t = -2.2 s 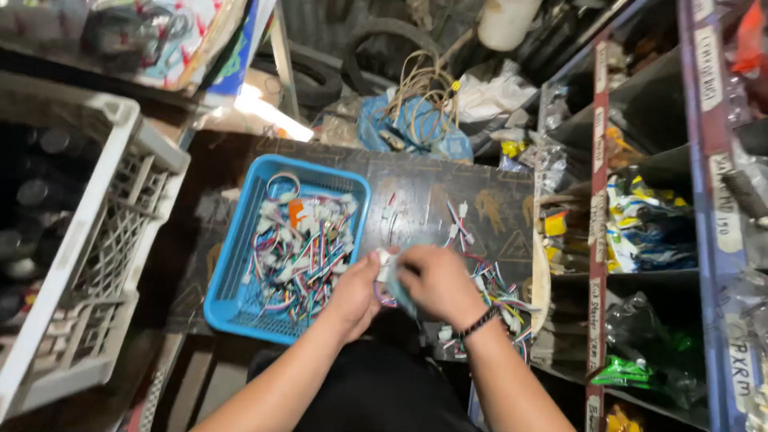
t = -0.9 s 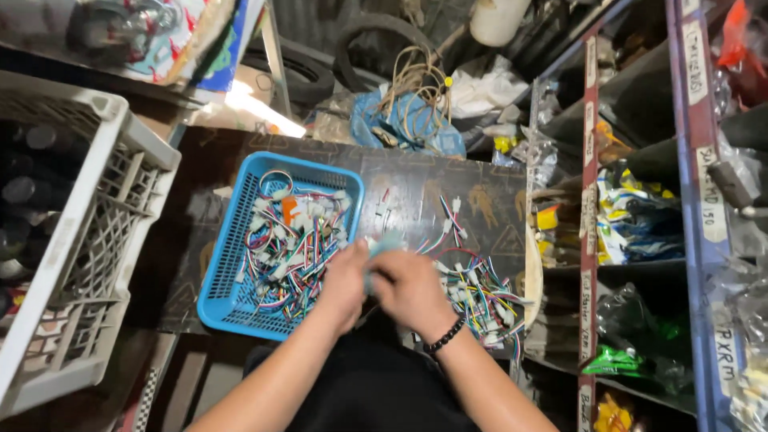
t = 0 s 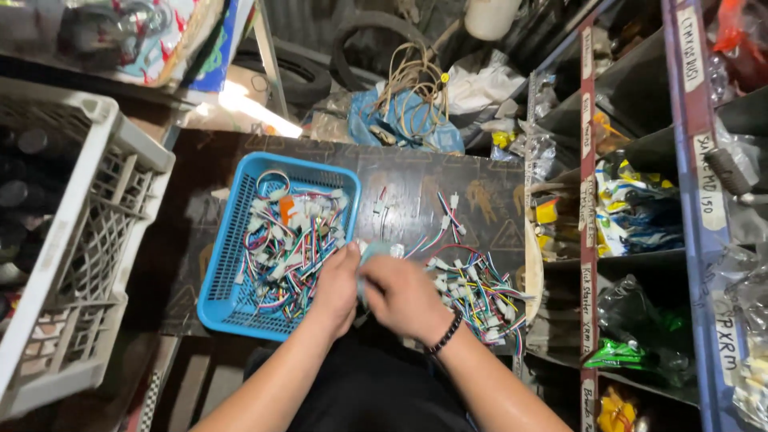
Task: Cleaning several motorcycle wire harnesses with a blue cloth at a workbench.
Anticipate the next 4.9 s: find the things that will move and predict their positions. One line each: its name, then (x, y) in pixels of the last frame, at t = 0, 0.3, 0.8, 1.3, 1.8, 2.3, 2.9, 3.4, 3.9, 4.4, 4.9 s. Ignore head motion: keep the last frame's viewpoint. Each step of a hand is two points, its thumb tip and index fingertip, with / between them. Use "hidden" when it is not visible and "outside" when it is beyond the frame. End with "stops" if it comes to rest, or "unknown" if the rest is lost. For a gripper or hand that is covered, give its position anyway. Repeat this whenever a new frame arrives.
light blue cloth: (372, 257) (389, 271) (392, 269) (373, 282) (350, 269) (370, 266) (451, 264) (447, 269) (451, 264) (455, 266) (451, 279)
wire harness in clear plastic bag: (360, 250) (372, 269) (373, 270) (354, 254) (328, 231) (273, 201) stops
short multicolored harness with white connector: (450, 214) (450, 214) (450, 214) (450, 214) (450, 214) (450, 214) (450, 214) (450, 214) (449, 209) (453, 210) (451, 253)
left hand: (352, 243)/(372, 246) (354, 247)/(370, 242) (367, 263)/(367, 251) (370, 265)/(354, 248) (320, 258)/(301, 242) (360, 254)/(355, 249) (443, 248)/(444, 242) (458, 235)/(461, 231) (451, 228)/(455, 228) (454, 231)/(461, 225) (452, 262)/(452, 265)
right hand: (369, 289)/(361, 279) (395, 265)/(391, 249) (393, 253)/(383, 256) (365, 256)/(361, 246) (352, 246)/(348, 244) (376, 253)/(371, 252) (464, 246)/(458, 238) (464, 238)/(470, 233) (467, 233)/(466, 230) (467, 238)/(469, 230) (459, 251)/(456, 245)

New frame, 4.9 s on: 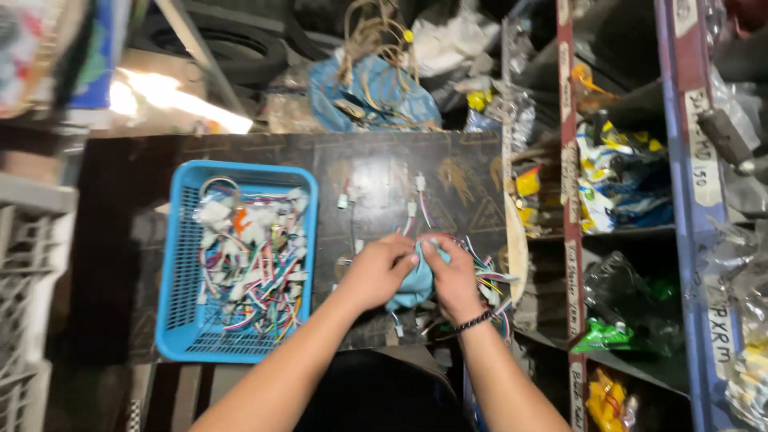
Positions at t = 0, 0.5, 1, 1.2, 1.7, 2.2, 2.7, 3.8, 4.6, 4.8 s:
light blue cloth: (416, 278) (382, 284) (381, 260) (385, 266) (383, 287) (380, 283) (388, 296) (401, 274) (373, 286) (376, 275)
short multicolored harness with white connector: (414, 248) (354, 271) (359, 252) (360, 254) (355, 276) (355, 277) (360, 287) (375, 258) (357, 266) hidden
left hand: (414, 261)/(416, 262) (364, 272)/(369, 263) (355, 263)/(356, 252) (358, 264)/(360, 257) (367, 276)/(366, 269) (364, 275)/(366, 266) (372, 288)/(372, 281) (366, 266)/(382, 278) (359, 271)/(365, 282) (363, 281)/(367, 292)
right hand: (422, 246)/(419, 239) (415, 237)/(396, 254) (404, 225)/(398, 231) (422, 230)/(399, 236) (382, 260)/(373, 249) (375, 261)/(377, 255) (385, 276)/(384, 271) (389, 253)/(375, 260) (374, 256)/(366, 264) (380, 245)/(371, 251)

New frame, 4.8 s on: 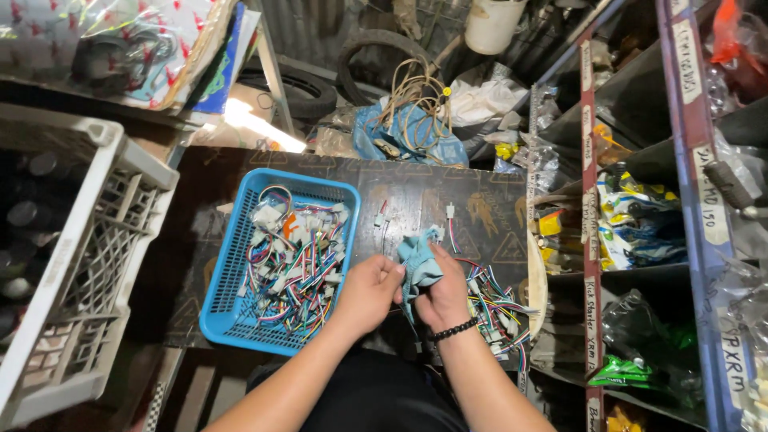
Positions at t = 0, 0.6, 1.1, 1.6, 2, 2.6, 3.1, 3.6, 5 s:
light blue cloth: (418, 262) (405, 282) (417, 276) (420, 277) (404, 301) (425, 300) (383, 292) (391, 276) (399, 286)
short multicolored harness with white connector: hidden hidden hidden (403, 277) (380, 261) (318, 243) (366, 254) (375, 257) (394, 258)
left hand: (401, 272)/(402, 284) (394, 279)/(396, 288) (401, 283)/(402, 291) (402, 281)/(399, 287) (394, 260)/(391, 267) (329, 235)/(331, 243) (373, 259)/(373, 253) (378, 256)/(384, 249) (396, 267)/(399, 255)
right hand: (424, 236)/(415, 240) (399, 264)/(396, 265) (419, 258)/(416, 260) (420, 259)/(416, 264) (398, 291)/(405, 303) (418, 279)/(414, 286) (385, 272)/(394, 281) (393, 255)/(393, 259) (399, 266)/(405, 264)

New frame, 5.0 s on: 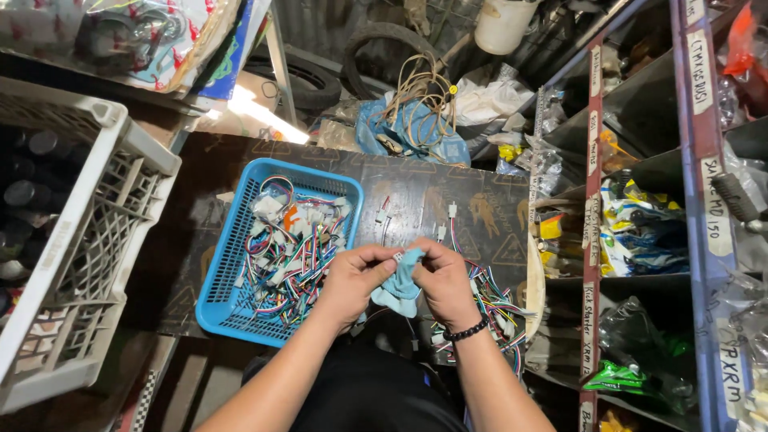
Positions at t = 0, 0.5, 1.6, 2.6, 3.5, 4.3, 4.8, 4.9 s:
light blue cloth: (400, 284) (395, 274) (398, 278) (384, 270) (338, 264) (410, 284) (446, 263) (447, 257)
short multicolored harness with white connector: (395, 257) (386, 250) (389, 258) (351, 262) (330, 236) (313, 186) stops
left hand: (397, 266)/(401, 254) (379, 250)/(390, 240) (389, 264)/(397, 263) (333, 251)/(331, 240) (315, 251)/(304, 235) (408, 259)/(407, 251) (444, 239)/(437, 230) (444, 236)/(436, 226)
right hand: (400, 265)/(406, 263) (396, 254)/(394, 252) (394, 258)/(392, 253) (388, 242)/(381, 250) (330, 241)/(327, 228) (412, 257)/(407, 251) (445, 241)/(448, 235) (448, 235)/(449, 229)

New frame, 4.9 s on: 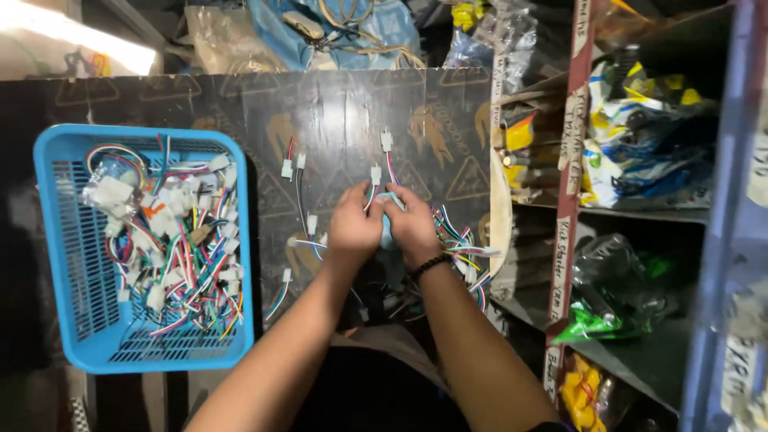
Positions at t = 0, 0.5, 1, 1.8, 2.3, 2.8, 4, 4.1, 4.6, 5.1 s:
light blue cloth: (388, 226) (387, 223) (348, 275) (299, 345) (309, 349) (322, 327) (312, 334) (314, 336) (291, 350) (294, 346)
red, white and blue harness with white connector: (374, 184) (377, 184) (341, 213) (301, 270) (300, 280) (298, 276) (273, 286) (272, 287) (271, 295) (264, 291)
left hand: (378, 203)/(368, 187) (380, 199)/(374, 182) (343, 226)/(339, 215) (286, 309)/(286, 281) (296, 318)/(295, 295) (296, 317)/(292, 294) (258, 340)/(250, 313) (254, 342)/(246, 315) (249, 346)/(249, 336) (239, 340)/(236, 336)
right hand: (384, 199)/(388, 185) (385, 194)/(383, 182) (346, 233)/(340, 227) (312, 317)/(290, 288) (293, 323)/(286, 297) (309, 294)/(290, 283) (307, 311)/(294, 280) (306, 311)/(297, 285) (268, 321)/(270, 306) (288, 310)/(286, 288)

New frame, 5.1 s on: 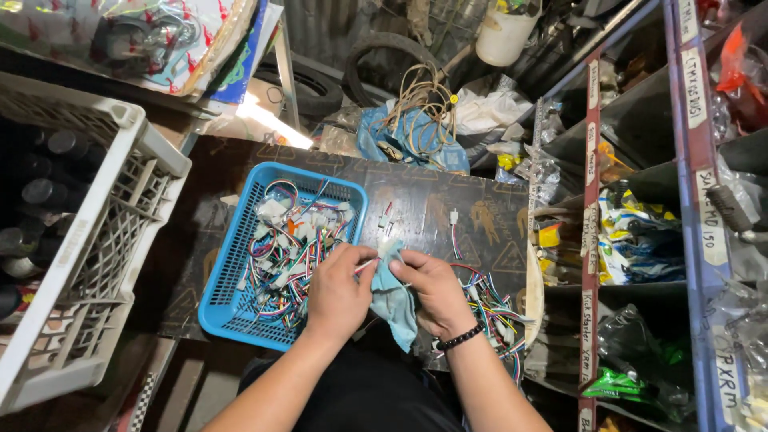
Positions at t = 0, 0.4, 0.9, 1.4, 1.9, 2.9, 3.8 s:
light blue cloth: (392, 296) (393, 296) (393, 296) (391, 291) (395, 298) (382, 280) (388, 283)
red, white and blue harness with white connector: (377, 257) (377, 256) (371, 273) (368, 275) (373, 280) (398, 246) (393, 245)
left hand: (374, 266)/(376, 259) (373, 268)/(376, 260) (371, 276)/(382, 266) (374, 280)/(383, 268) (379, 283)/(384, 283) (379, 279)/(383, 276) (387, 281)/(387, 273)

